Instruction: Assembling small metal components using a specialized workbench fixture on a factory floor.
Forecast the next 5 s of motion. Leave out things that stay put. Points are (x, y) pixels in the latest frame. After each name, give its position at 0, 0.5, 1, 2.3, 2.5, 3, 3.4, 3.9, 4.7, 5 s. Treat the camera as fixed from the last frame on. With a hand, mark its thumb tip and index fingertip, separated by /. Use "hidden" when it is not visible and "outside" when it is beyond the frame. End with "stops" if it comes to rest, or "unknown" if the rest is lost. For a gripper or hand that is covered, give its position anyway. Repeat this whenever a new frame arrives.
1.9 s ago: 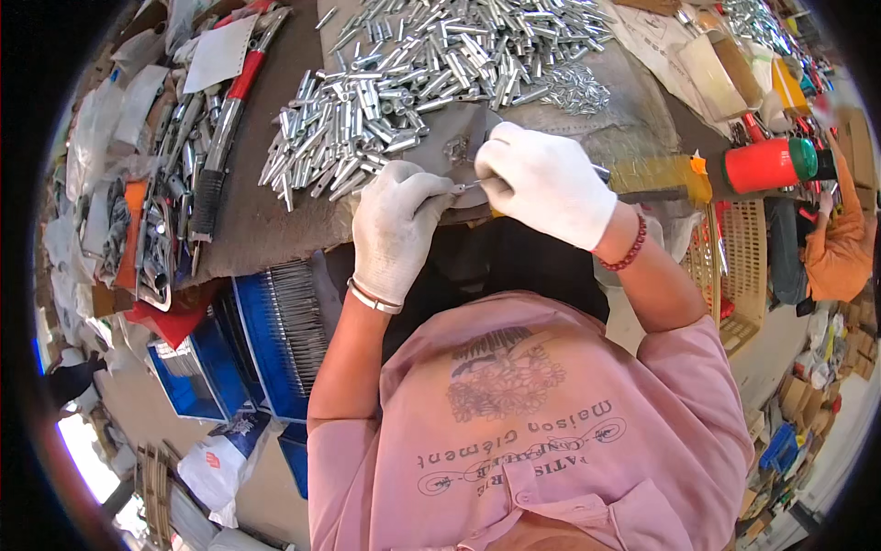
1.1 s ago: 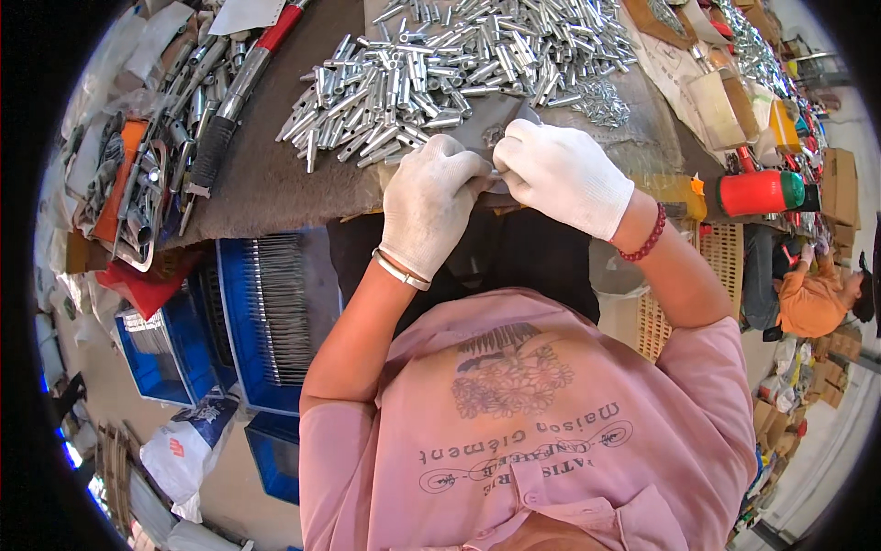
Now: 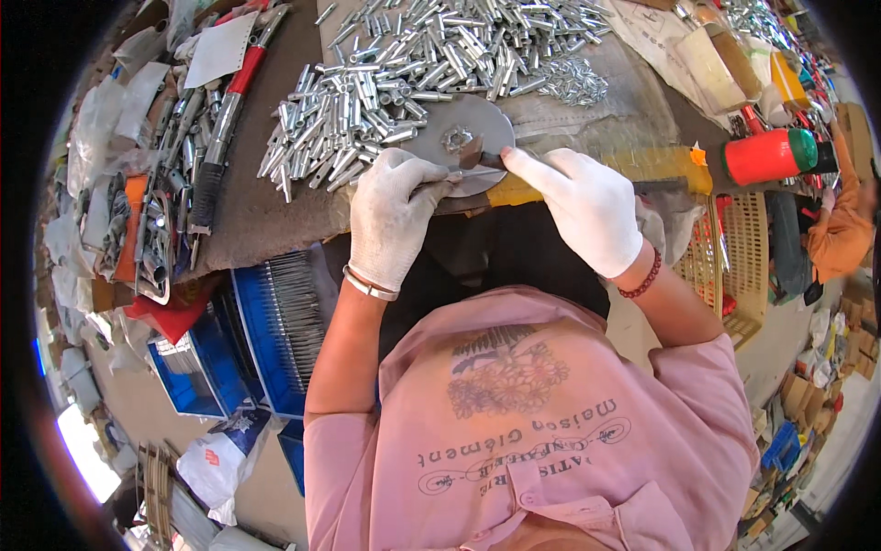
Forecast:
hammer with dark handle: (501, 161) (513, 141) stops
metal socket with thin rod attached: (465, 175) (466, 182) (464, 206) (301, 338) hidden hidden hidden hidden hidden hidden
left hand: (447, 184)/(440, 177) (448, 187)/(440, 178) (437, 214)/(418, 176) (304, 325)/(296, 333) (265, 315)/(259, 322) (342, 179)/(296, 145) (353, 152)/(293, 122) (380, 120)/(309, 98) (343, 130)/(290, 99) (341, 143)/(295, 116)
right hand: (545, 182)/(508, 154) (504, 195)/(514, 180) (482, 246)/(482, 246) (463, 261)/(449, 250) (465, 257)/(450, 244) (491, 266)/(478, 260) (528, 242)/(513, 233) (478, 262)/(476, 256) (454, 283)/(449, 263) (525, 268)/(525, 257)

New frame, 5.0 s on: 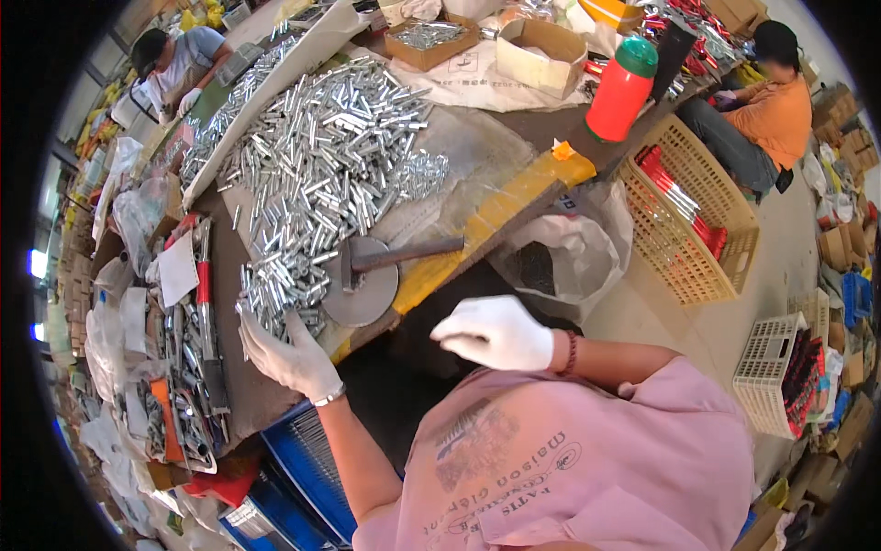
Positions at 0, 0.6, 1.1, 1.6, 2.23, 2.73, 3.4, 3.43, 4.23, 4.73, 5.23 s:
short silver socket: hidden hidden hidden hidden (383, 134) (294, 220) hidden hidden hidden hidden hidden
left hand: (285, 314)/(244, 309) (288, 326)/(246, 316) (283, 326)/(245, 319) (288, 309)/(241, 306) (317, 312)/(252, 305) (313, 308)/(252, 296) (295, 311)/(250, 303) (291, 312)/(249, 305) (282, 310)/(244, 302) (281, 311)/(243, 302) (276, 318)/(240, 308)
right hand: (449, 345)/(443, 337) (426, 97)/(412, 90) (435, 130)/(429, 121) (417, 139)/(417, 125) (386, 147)/(383, 138) (312, 231)/(304, 209) (450, 131)/(459, 129) (449, 133)/(456, 131) (456, 316)/(459, 312) (514, 299)/(515, 294) (522, 313)/(527, 309)

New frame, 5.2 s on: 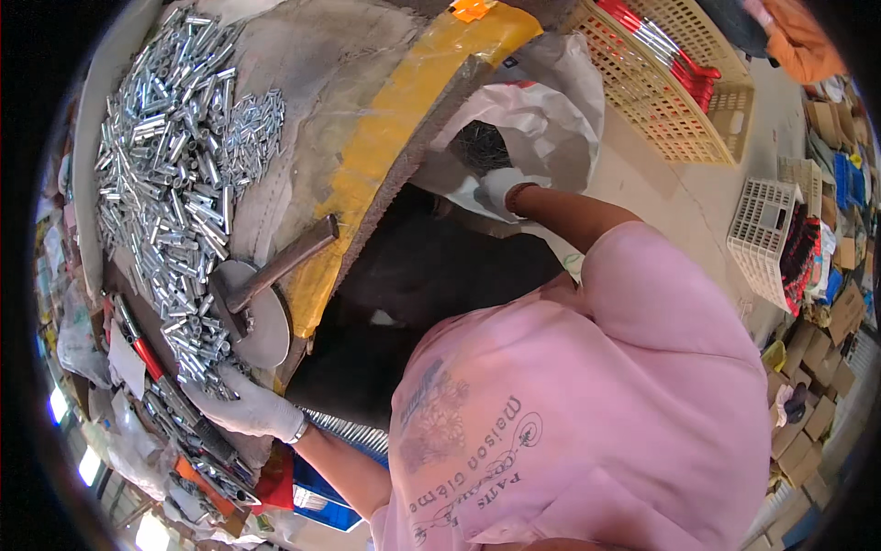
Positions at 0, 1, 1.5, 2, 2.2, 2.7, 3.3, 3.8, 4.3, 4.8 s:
left hand: (215, 365)/(183, 380) (226, 376)/(195, 384) (236, 382)/(197, 388) (228, 370)/(197, 376) (231, 389)/(201, 396) (240, 376)/(204, 381) (241, 376)/(205, 381) (221, 373)/(193, 383) (221, 368)/(193, 375) (219, 360)/(192, 368)
right hand: (486, 196)/(491, 189) (503, 162)/(496, 149) (506, 166)/(500, 154) (524, 164)/(520, 153) (479, 148)/(473, 139) (315, 101)/(308, 98) (232, 86)/(228, 87) (474, 143)/(467, 144) (472, 144)/(474, 133) (499, 158)/(479, 132)

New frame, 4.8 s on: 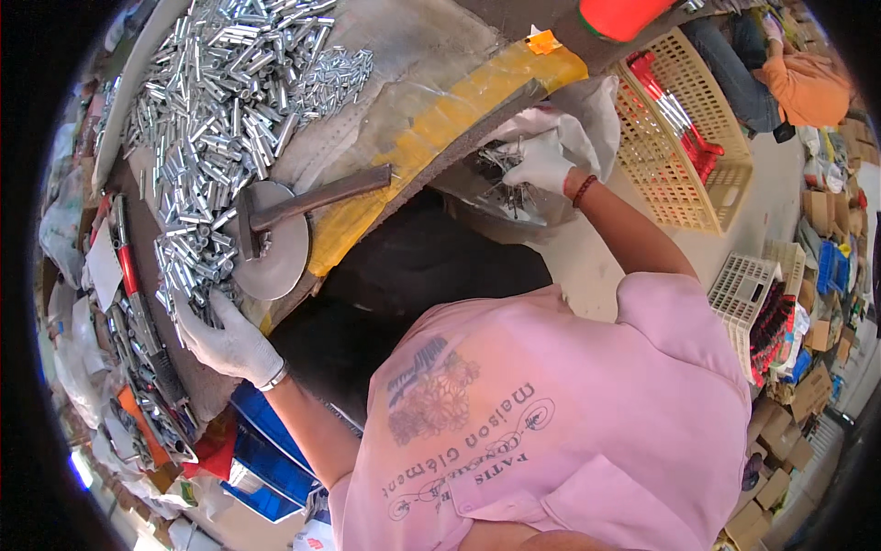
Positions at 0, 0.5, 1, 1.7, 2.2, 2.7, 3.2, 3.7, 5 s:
bunch of thin metal rods: (507, 174) (595, 129) outside (413, 27) stops
left hand: (206, 290)/(175, 290) (210, 285)/(175, 284) (221, 290)/(180, 284) (209, 290)/(175, 290) (202, 303)/(168, 305) (195, 312)/(163, 310) (227, 324)/(191, 309) (218, 304)/(181, 296) (217, 332)/(181, 324)
right hand: (510, 181)/(497, 156) (595, 139)/(567, 98) outside (460, 66)/(434, 50) unknown

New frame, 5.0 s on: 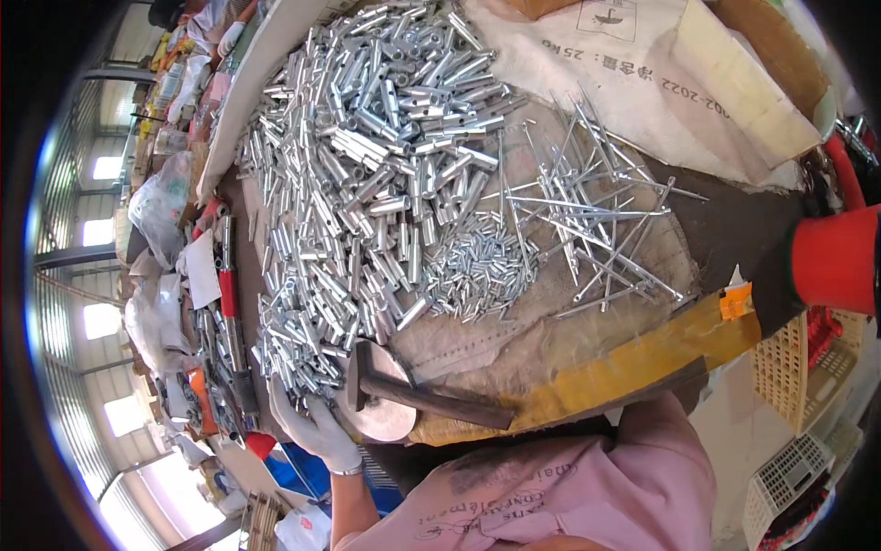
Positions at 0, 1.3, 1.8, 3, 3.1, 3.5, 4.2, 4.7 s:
bunch of thin metal rods: hidden hidden (632, 312) (637, 370) (637, 375) (684, 374) (727, 458) (682, 220)
left hand: (305, 398)/(272, 377) (293, 380)/(261, 363) (299, 366)/(264, 351) (315, 368)/(280, 355) (314, 369)/(281, 356) (312, 364)/(276, 352) (313, 368)/(275, 355) (322, 371)/(278, 356)

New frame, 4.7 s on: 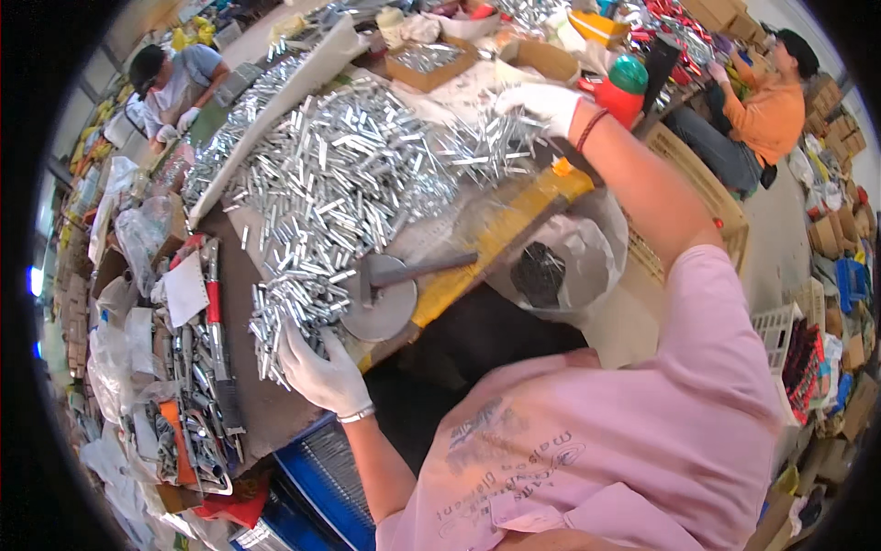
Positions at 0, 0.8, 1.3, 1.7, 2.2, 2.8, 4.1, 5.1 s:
bunch of thin metal rods: (501, 132) (462, 147) stops
thin metal rod: hidden hidden hidden hidden hidden (410, 309) (392, 317) (401, 312)
short silver socket: hidden hidden hidden hidden hidden (339, 346) (380, 330) (383, 331)
left hand: (322, 333)/(285, 317) (328, 342)/(295, 330) (322, 331)/(286, 315) (326, 340)/(289, 325) (314, 352)/(282, 345) (343, 353)/(336, 350) (380, 335)/(374, 328) (382, 337)/(373, 331)
right hand: (501, 108)/(489, 108) (449, 134)/(457, 109) (493, 170)/(491, 148) (487, 180)/(487, 172) (486, 168)/(480, 164) (428, 299)/(416, 298) (405, 305)/(407, 304) (460, 207)/(448, 201)

